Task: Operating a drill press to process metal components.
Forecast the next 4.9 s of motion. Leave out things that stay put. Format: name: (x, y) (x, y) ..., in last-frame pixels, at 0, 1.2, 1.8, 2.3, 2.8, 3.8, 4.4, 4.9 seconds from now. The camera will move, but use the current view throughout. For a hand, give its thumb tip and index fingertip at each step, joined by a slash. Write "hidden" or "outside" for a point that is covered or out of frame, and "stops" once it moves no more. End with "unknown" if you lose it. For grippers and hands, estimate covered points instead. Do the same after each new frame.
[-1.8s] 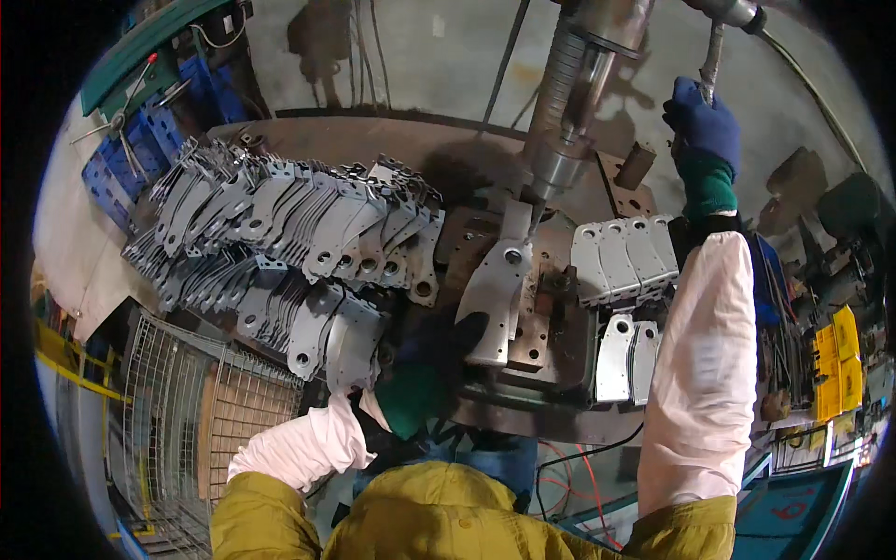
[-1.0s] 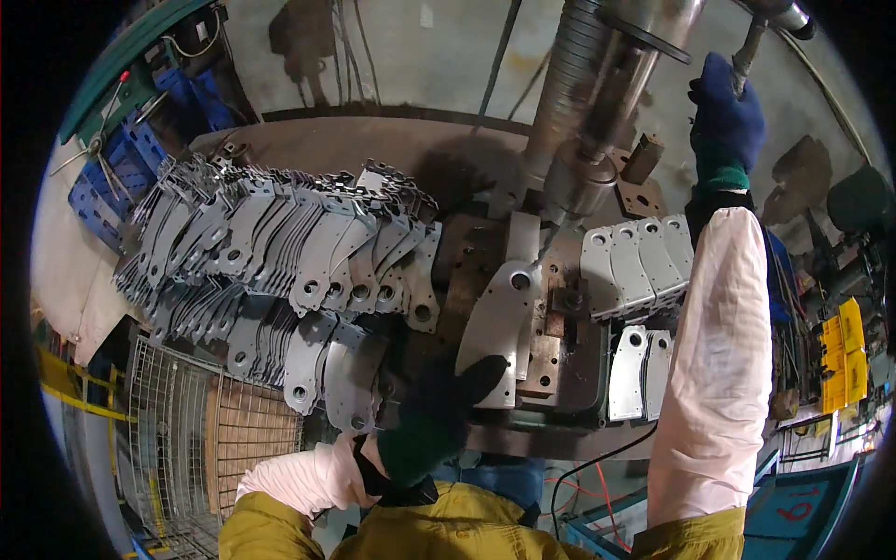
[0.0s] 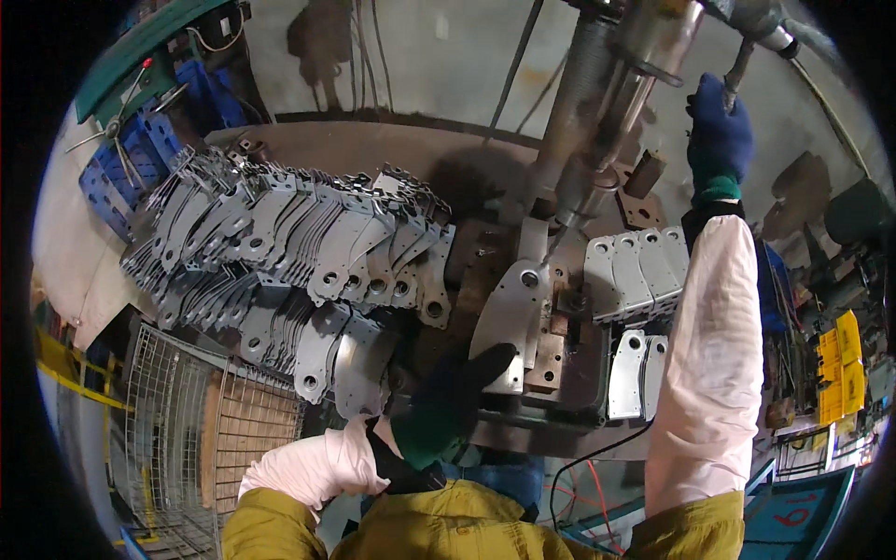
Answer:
curved gray metal plate with holes: (507, 322) (514, 284) (519, 286) (516, 287) (524, 289) (529, 284) (513, 254) (511, 257)
drill press feed lever with wrapped grip: (728, 104) (738, 129) (735, 115) (726, 106) (734, 108) (734, 118) (743, 139) (730, 120)
left hand: (501, 368)/(504, 345) (487, 288)/(487, 290) (481, 286)/(491, 284) (482, 288)/(496, 278) (493, 283)/(502, 280) (505, 287)/(505, 278) (477, 267)/(481, 250) (468, 280)/(489, 245)
right hand: (704, 79)/(704, 91) (708, 120)/(696, 119) (701, 102)/(701, 107) (704, 94)/(705, 102) (711, 82)/(707, 98) (700, 104)/(708, 113) (714, 116)/(704, 137) (704, 94)/(701, 113)

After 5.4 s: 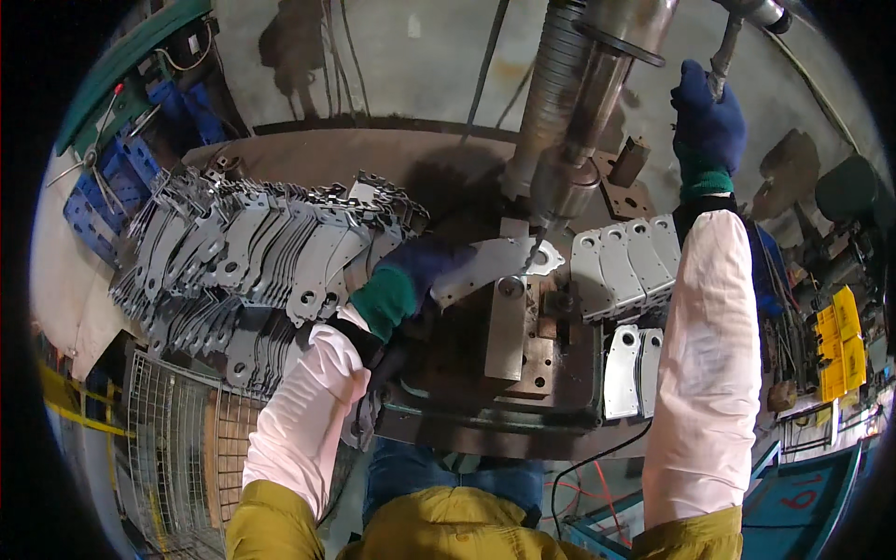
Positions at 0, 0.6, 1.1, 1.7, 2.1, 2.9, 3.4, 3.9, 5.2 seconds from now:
curved gray metal plate with holes: (494, 260) (493, 263) (491, 262) (489, 260) (491, 257) (460, 292) (504, 331) (496, 308) (500, 287)
drill press feed lever with wrapped grip: (715, 90) (717, 85) (715, 83) (707, 83) (707, 92) (741, 129) (741, 129) (741, 129) (715, 90)
left hand: (449, 273)/(473, 250) (442, 284)/(474, 250) (444, 285)/(470, 253) (442, 300)/(469, 253) (460, 282)/(463, 255) (454, 306)/(479, 314) (505, 398)/(522, 339) (454, 330)/(468, 276) (462, 313)/(466, 272)
right hand: (685, 67)/(690, 87) (681, 65)/(687, 76) (688, 83)/(680, 58) (676, 71)/(684, 64) (681, 70)/(689, 94) (610, 350)/(685, 268) (564, 374)/(563, 305) (632, 317)/(663, 251) (683, 69)/(691, 85)

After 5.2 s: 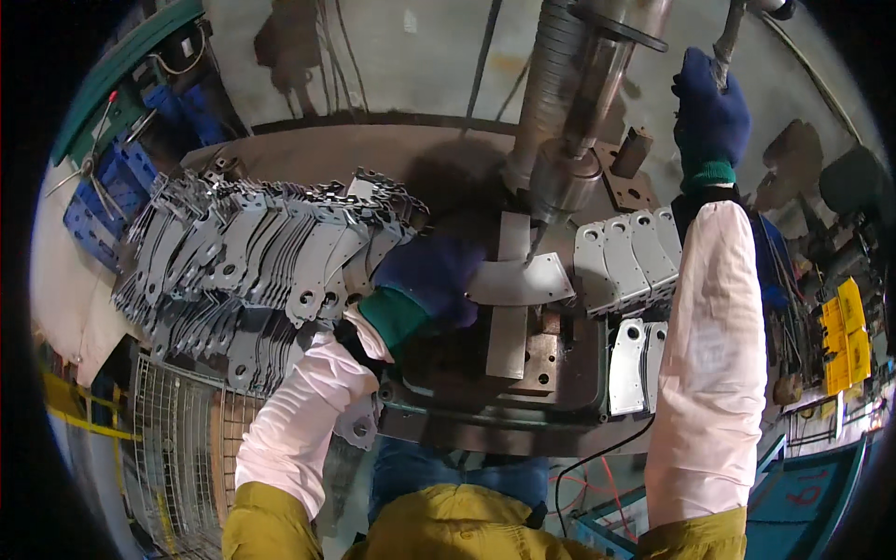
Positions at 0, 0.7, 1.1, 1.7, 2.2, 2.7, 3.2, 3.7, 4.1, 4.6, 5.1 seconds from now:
curved gray metal plate with holes: (501, 283) (499, 286) (501, 282) (475, 267) (472, 271) (472, 272) (472, 276) (472, 279) (472, 279) (471, 281) (475, 274)
drill press feed lever with wrapped grip: (718, 78) (718, 74) (714, 79) (737, 114) (726, 104) (722, 96) (714, 81) (718, 78) (716, 76) (716, 79) (720, 94)
left hand: (463, 310)/(467, 268) (464, 310)/(467, 272) (464, 303)/(468, 267) (439, 285)/(450, 252) (432, 291)/(444, 253) (430, 283)/(441, 262) (432, 285)/(444, 257) (431, 303)/(443, 261) (429, 301)/(437, 266) (427, 305)/(440, 262) (434, 290)/(439, 263)
right hand: (684, 57)/(693, 73) (692, 46)/(689, 63) (686, 50)/(691, 66) (698, 89)/(692, 127) (693, 77)/(687, 108) (686, 73)/(684, 92) (686, 60)/(688, 73) (692, 61)/(694, 67) (698, 47)/(690, 67) (694, 43)/(690, 64) (685, 83)/(687, 79)

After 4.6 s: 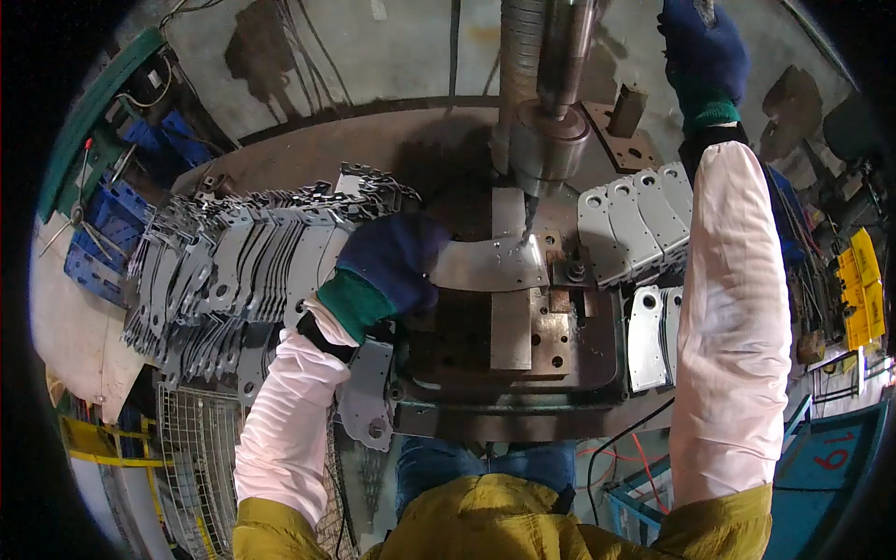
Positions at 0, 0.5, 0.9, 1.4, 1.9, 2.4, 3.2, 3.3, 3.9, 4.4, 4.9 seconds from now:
curved gray metal plate with holes: (469, 266) (473, 258) (479, 230) (476, 230) (477, 232) (478, 232) (478, 231) (477, 229) (469, 223) stops
drill press feed lever with wrapped grip: (704, 20) (709, 37) (725, 44) (706, 27) (708, 21) (709, 16) (704, 20) (704, 25) (736, 53) (708, 31) (710, 24)
left hand: (426, 296)/(433, 250) (432, 280)/(434, 250) (437, 255)/(440, 226) (434, 253)/(438, 224) (437, 257)/(442, 222) (439, 254)/(444, 220) (441, 256)/(443, 220) (440, 257)/(443, 222) (429, 229)/(443, 206) stops
right hand: outside/(674, 8) (671, 28)/(673, 24) (686, 19)/(684, 52) (666, 5)/(677, 23) outside/(674, 11) outside/(674, 5) (657, 1)/(672, 7) (661, 1)/(674, 14) (690, 36)/(689, 59) (669, 8)/(680, 34) outside/(680, 21)

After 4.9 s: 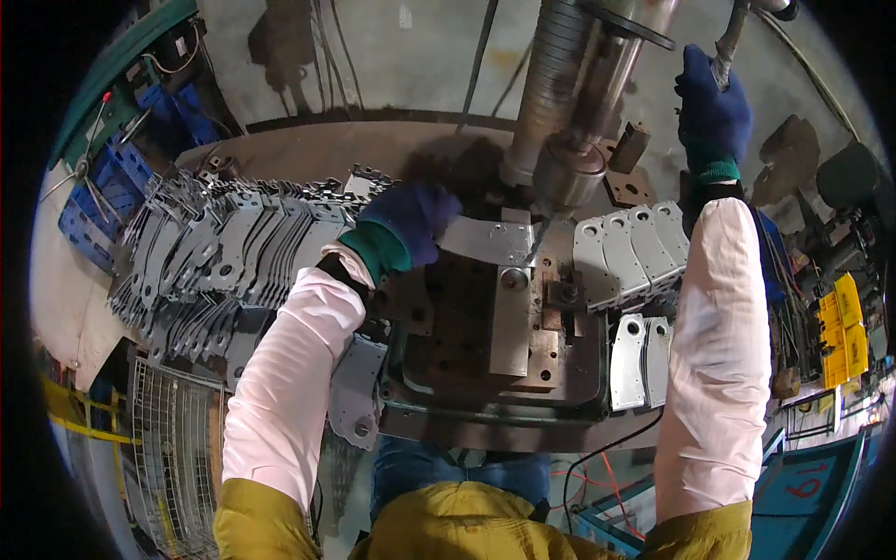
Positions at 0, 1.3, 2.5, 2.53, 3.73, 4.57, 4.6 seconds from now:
curved gray metal plate with holes: (469, 238) (468, 239) (470, 231) (476, 223) (189, 390) (222, 339) (222, 337)
drill press feed lever with wrapped grip: (720, 78) (713, 77) (811, 139) (830, 154) (839, 168) hidden hidden
left hand: (428, 239)/(444, 219) (429, 240)/(444, 218) (439, 243)/(447, 225) (444, 242)/(450, 226) (218, 426)/(224, 405) (227, 381)/(218, 359) (225, 380)/(216, 360)
right hand: (686, 51)/(693, 73) (683, 69)/(680, 48) (695, 91)/(695, 109) (702, 92)/(699, 115) (727, 129)/(706, 102) (727, 137)/(715, 96) (726, 138)/(715, 95)

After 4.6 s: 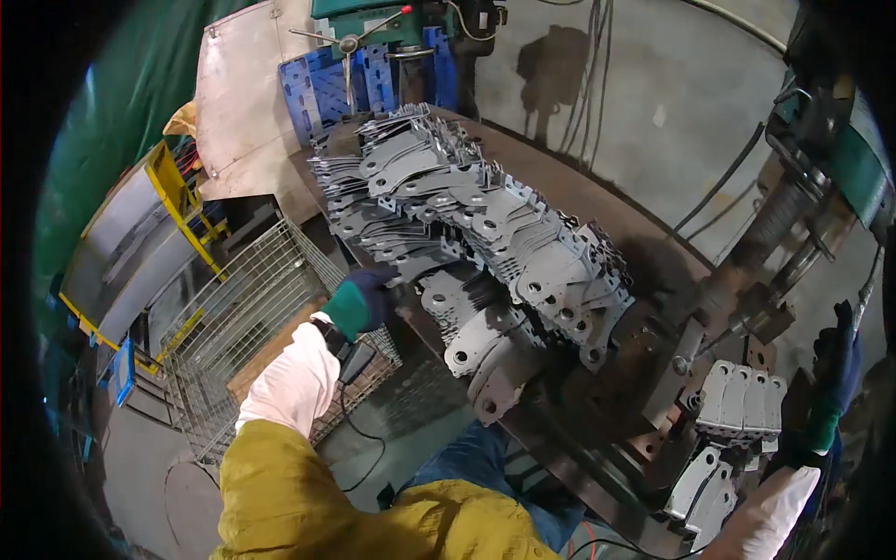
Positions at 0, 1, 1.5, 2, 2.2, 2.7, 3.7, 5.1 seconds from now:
curved gray metal plate with holes: (420, 263) (426, 273) (424, 269) (361, 250) (327, 202) (342, 215) (365, 197) hidden
left hand: (395, 293)/(399, 275) (408, 307)/(407, 285) (405, 285)/(409, 283) (338, 283)/(339, 263) (300, 234)/(304, 224) (339, 235)/(331, 221) (349, 218)/(347, 209) (501, 422)/(524, 412)
right hand: (838, 332)/(844, 300) (820, 372)/(832, 340) (735, 413)/(731, 401) (712, 438)/(703, 412) (705, 445)/(698, 419) (710, 466)/(697, 432) (691, 464)/(691, 458) (687, 537)/(719, 531)

